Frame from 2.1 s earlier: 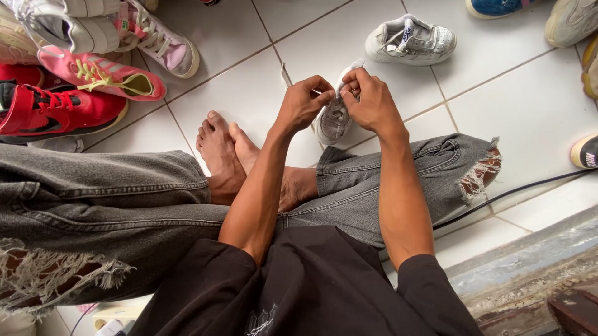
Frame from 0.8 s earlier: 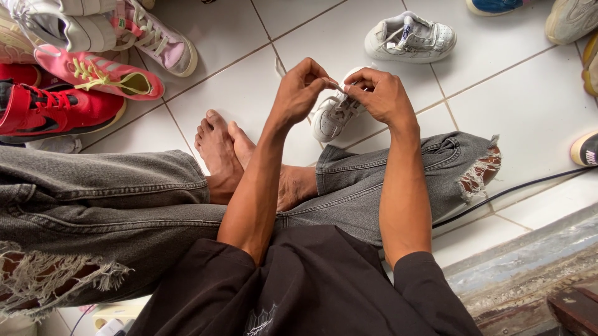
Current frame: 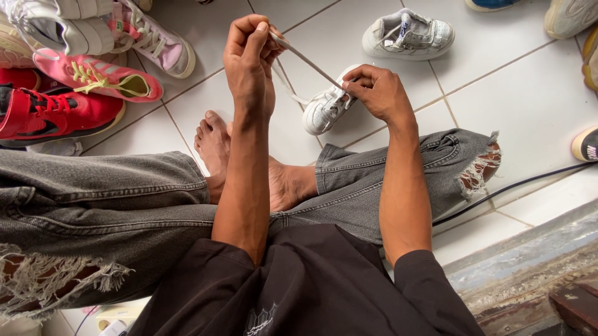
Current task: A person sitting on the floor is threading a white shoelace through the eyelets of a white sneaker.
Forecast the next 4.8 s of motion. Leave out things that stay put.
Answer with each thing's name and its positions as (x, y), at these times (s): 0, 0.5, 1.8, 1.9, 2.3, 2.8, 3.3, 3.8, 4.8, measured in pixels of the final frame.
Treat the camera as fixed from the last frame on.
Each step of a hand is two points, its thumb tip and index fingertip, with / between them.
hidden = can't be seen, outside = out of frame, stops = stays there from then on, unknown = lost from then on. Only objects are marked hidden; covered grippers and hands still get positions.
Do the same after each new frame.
small white sneaker: (334, 102) (331, 102) (333, 118) stops
white shoelace: (316, 69) (317, 66) (331, 99) (331, 99) (328, 100) (327, 99) (330, 103) (327, 103) (339, 102)
left hand: (265, 26)/(265, 25) (266, 23)/(267, 16) (326, 91)/(329, 89) (325, 92)/(329, 90) (320, 91)/(325, 88) (318, 94)/(324, 90) (325, 96)/(331, 97) (322, 97)/(328, 97) (337, 90)/(328, 106)
right hand: (342, 85)/(343, 85) (344, 83)/(343, 80) (340, 90)/(334, 89) (338, 94)/(333, 90) (334, 97)/(332, 93) (335, 106)/(331, 94) (336, 103)/(334, 93) (335, 105)/(333, 94) (324, 106)/(330, 97)

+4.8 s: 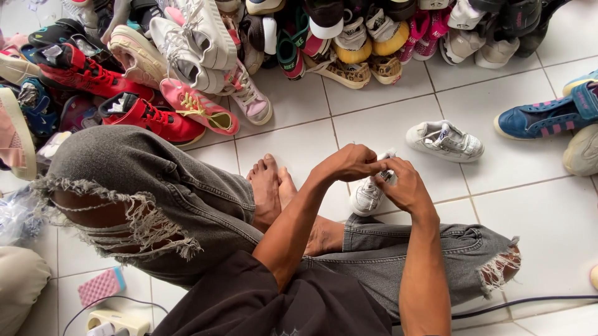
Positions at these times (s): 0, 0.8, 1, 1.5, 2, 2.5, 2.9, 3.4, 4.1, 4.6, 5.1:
white shoelace: (381, 175) (419, 173) (421, 173) (392, 166) (381, 166) (383, 166) (375, 171) (378, 174) stops
left hand: (384, 166)/(372, 176) (391, 158)/(398, 157) (395, 170)/(397, 170) (375, 161)/(378, 158) (382, 170)/(386, 163) (384, 166)/(387, 163) (371, 165)/(374, 166) (373, 167)/(375, 171) (372, 168)/(372, 173) stops
right hand: (368, 175)/(373, 170) (401, 165)/(401, 158) (398, 170)/(397, 163) (393, 167)/(394, 160) (382, 169)/(383, 163) (385, 170)/(389, 164) (384, 183)/(384, 168) (383, 181)/(381, 174) stops

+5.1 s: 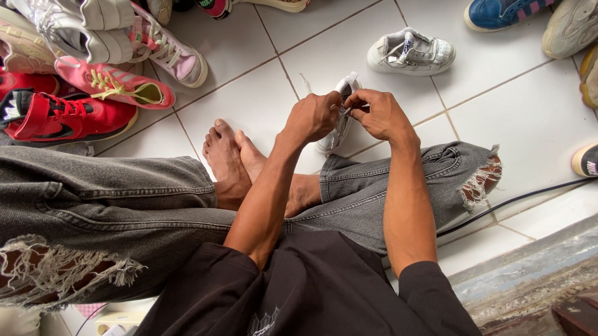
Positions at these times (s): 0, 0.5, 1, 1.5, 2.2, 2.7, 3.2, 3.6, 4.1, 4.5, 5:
white shoelace: (344, 112) (341, 115) (342, 115) (343, 113) (344, 109) (346, 111) (357, 113) (344, 108) (343, 107) (356, 108) (363, 109)
right hand: (353, 113)/(347, 108) (351, 114)/(348, 108) (351, 113)/(348, 108) (351, 112)/(348, 108) (349, 110)/(348, 103) (344, 115)/(354, 118) (375, 113)/(377, 118) (350, 110)/(354, 104) (351, 113)/(355, 120) (388, 86)/(393, 100) (379, 77)/(385, 77)

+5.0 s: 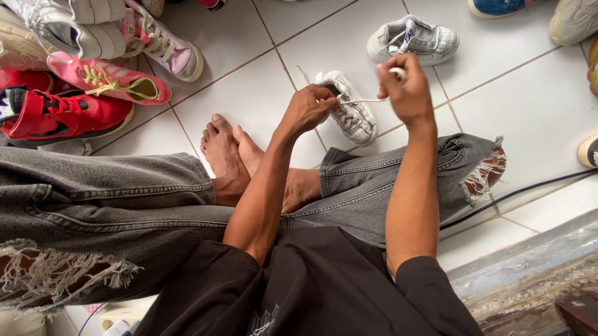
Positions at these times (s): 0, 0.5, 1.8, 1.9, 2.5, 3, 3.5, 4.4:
white shoelace: (363, 101) (357, 103) (351, 117) (351, 115) (350, 116) (349, 86) (356, 96) (338, 104)
left hand: (334, 99)/(337, 109) (345, 109)/(354, 105) (349, 99)/(353, 96) (348, 98)/(353, 95) (345, 94)/(354, 83) (356, 118)/(356, 105) (359, 108)/(360, 104) (330, 88)/(330, 90)
right hand: (379, 68)/(385, 67) (368, 104)/(367, 106) (361, 105)/(354, 90) (361, 102)/(352, 91) (365, 97)/(358, 95) (367, 88)/(364, 91) (369, 87)/(367, 92) (363, 95)/(359, 91)

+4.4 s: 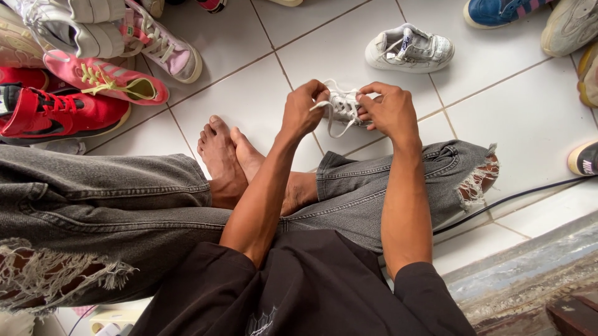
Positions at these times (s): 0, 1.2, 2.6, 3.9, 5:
small white sneaker: (348, 107) (356, 107) (350, 121) stops
white shoelace: (336, 108) (356, 99) (364, 101) (367, 101) (360, 102)
left hand: (329, 93)/(328, 95) (347, 102)/(357, 92) (345, 108)/(353, 105) (358, 118)/(359, 116) (356, 112)/(357, 113)
right hand: (362, 100)/(357, 97) (366, 97)/(370, 92) (357, 112)/(355, 112) (358, 108)/(362, 110) (359, 115)/(360, 111)

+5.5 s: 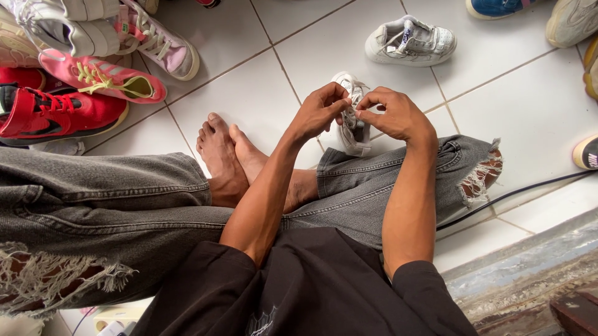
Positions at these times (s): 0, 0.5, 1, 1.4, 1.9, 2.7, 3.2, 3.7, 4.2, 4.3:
white shoelace: (353, 102) (355, 104) (359, 104) (361, 106) (359, 107) (367, 105) (372, 105) (363, 106) stops
left hand: (351, 102)/(351, 102) (351, 104)/(351, 104) (351, 105)/(356, 107) stops
right hand: (357, 116)/(362, 115) (359, 117)/(360, 113) (357, 114)/(360, 107) (365, 108)/(363, 104) (363, 114)/(366, 108) (378, 100)/(377, 84) (386, 86)/(388, 82) (374, 107)/(375, 117) (368, 117)/(374, 114) (370, 110)/(371, 114)

